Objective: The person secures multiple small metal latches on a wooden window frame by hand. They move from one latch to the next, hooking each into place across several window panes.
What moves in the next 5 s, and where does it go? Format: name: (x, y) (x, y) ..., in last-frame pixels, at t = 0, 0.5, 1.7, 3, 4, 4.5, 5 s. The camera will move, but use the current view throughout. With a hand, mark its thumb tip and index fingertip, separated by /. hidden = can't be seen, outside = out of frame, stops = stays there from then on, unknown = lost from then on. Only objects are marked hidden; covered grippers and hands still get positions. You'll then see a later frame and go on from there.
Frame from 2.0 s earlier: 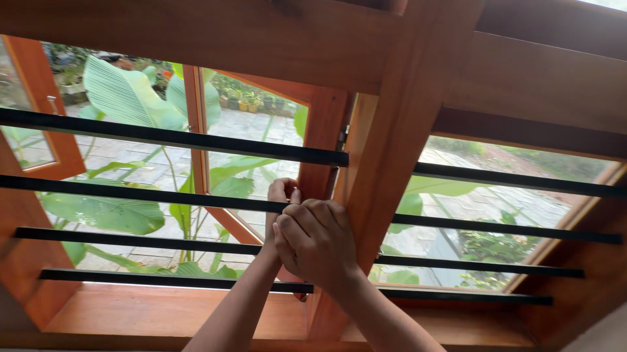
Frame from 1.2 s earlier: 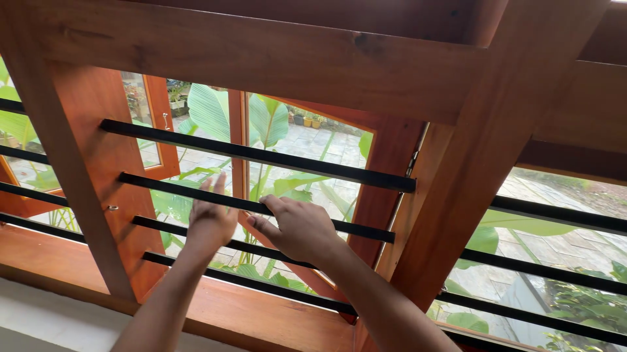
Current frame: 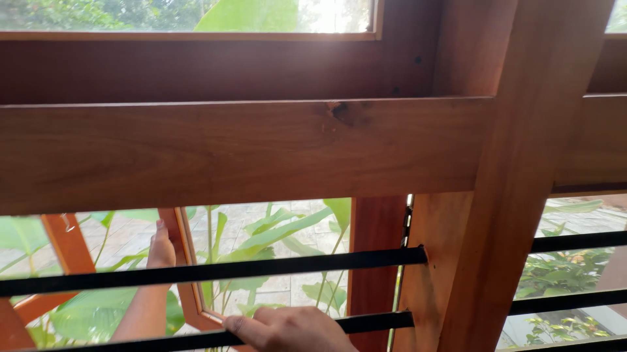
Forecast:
wooden-framed glass window sash (right-hinged): (274, 262) (257, 271) (269, 268) (247, 263) (247, 265) (242, 262) (250, 277)
small metal hook latch: hidden hidden (110, 289) (105, 283) (96, 287) (98, 288) (93, 296)
left hand: (159, 221)/(171, 226) (128, 242)/(123, 249) (112, 293)/(115, 299) (127, 306)/(113, 303) (113, 310)/(78, 299) (100, 298)/(110, 299) (86, 317)/(92, 319)
right hand: (245, 337)/(231, 317) outside/(239, 311) (253, 340)/(248, 306) (241, 345)/(240, 313) (239, 341)/(237, 314) (199, 334)/(195, 294) outside

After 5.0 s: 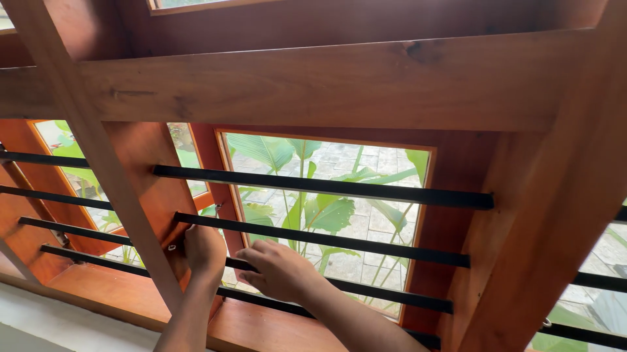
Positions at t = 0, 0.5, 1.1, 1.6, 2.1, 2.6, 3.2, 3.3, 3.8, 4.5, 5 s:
wooden-framed glass window sash (left-hinged): (83, 176) (83, 176) (83, 176) (83, 176) (83, 176) (83, 176) (83, 176) (83, 176) (83, 176) (83, 176) (100, 159)
small metal hook latch: (217, 209) (211, 216) (197, 227) (199, 230) (198, 227) (198, 229) (211, 226) (212, 229) (209, 232) (217, 227) (217, 227)
left hand: (212, 222)/(215, 224) (207, 236)/(204, 229) (191, 245)/(187, 230) (189, 248)/(189, 233) (188, 243)/(183, 232) (184, 245)/(186, 236) (201, 247)/(199, 234) (198, 240)/(191, 242) (92, 235)/(95, 226) (112, 220)/(104, 199) (110, 200)/(122, 188)
right hand: (240, 277)/(236, 263) (226, 263)/(224, 244) (209, 248)/(193, 224) (201, 239)/(194, 230) (195, 245)/(193, 236) (200, 247)/(195, 239) (209, 241)/(202, 234) (209, 244)/(205, 236) (197, 270)/(186, 263) (138, 248)/(152, 216) (140, 236)/(158, 234)

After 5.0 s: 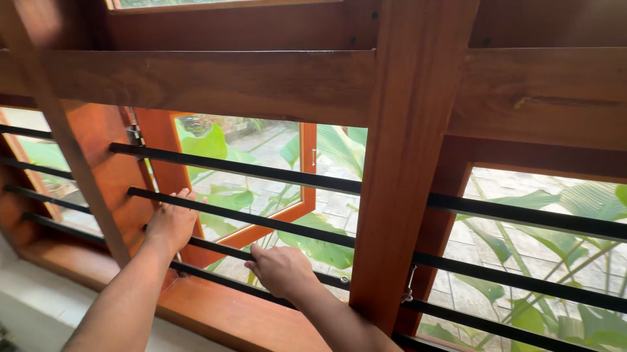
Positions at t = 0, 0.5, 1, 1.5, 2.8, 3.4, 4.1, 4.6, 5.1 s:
wooden-framed glass window sash (left-hinged): (245, 178) (245, 175) (258, 181) (263, 189) (266, 188) (251, 194) (245, 197) stops
small metal hook latch: (315, 156) (315, 156) (315, 156) hidden hidden (310, 238) (321, 246) (324, 247) (319, 243)
left hand: (191, 212)/(202, 199) (187, 210)/(197, 195) (192, 210)/(198, 195) (202, 234)/(204, 217) (368, 211)/(358, 202) (323, 243)/(317, 243) (318, 247)/(320, 237) (320, 247)/(323, 234) (315, 245)/(318, 233)
right hand: (247, 264)/(262, 261) (241, 268)/(258, 267) (242, 266)/(257, 261) (243, 272)/(255, 252) (331, 249)/(334, 252) (319, 249)/(321, 248) (321, 264)/(322, 254) stops

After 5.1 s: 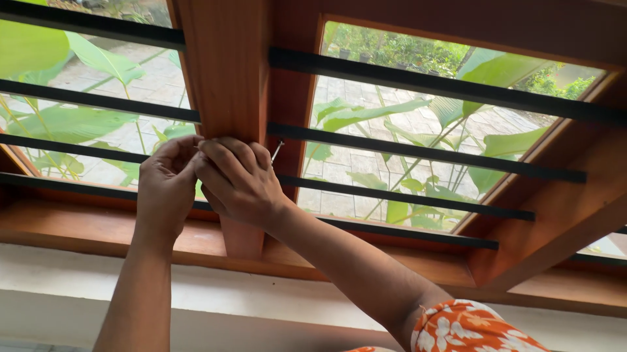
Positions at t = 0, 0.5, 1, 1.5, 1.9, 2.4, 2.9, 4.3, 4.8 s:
small metal hook latch: (198, 148) hidden hidden hidden hidden hidden hidden outside outside
left hand: (202, 153)/(205, 140) (202, 155)/(208, 147) (202, 164)/(210, 152) (217, 169)/(220, 162) (199, 146)/(215, 147) (213, 173)/(216, 170) outside unknown
right hand: (206, 173)/(199, 162) (205, 171)/(198, 165) (189, 189)/(177, 177) (222, 205)/(189, 188) (196, 160)/(178, 142) (203, 160)/(208, 142) (67, 169)/(56, 127) unknown

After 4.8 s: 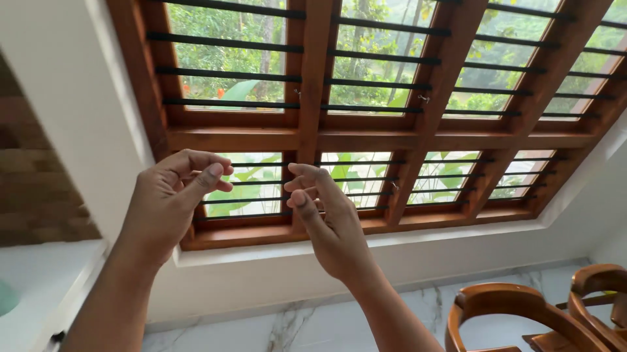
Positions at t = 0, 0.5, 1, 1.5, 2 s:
left hand: (219, 169)/(225, 169) (133, 136)/(159, 127) unknown
right hand: (298, 196)/(295, 171) (506, 190)/(410, 132) unknown

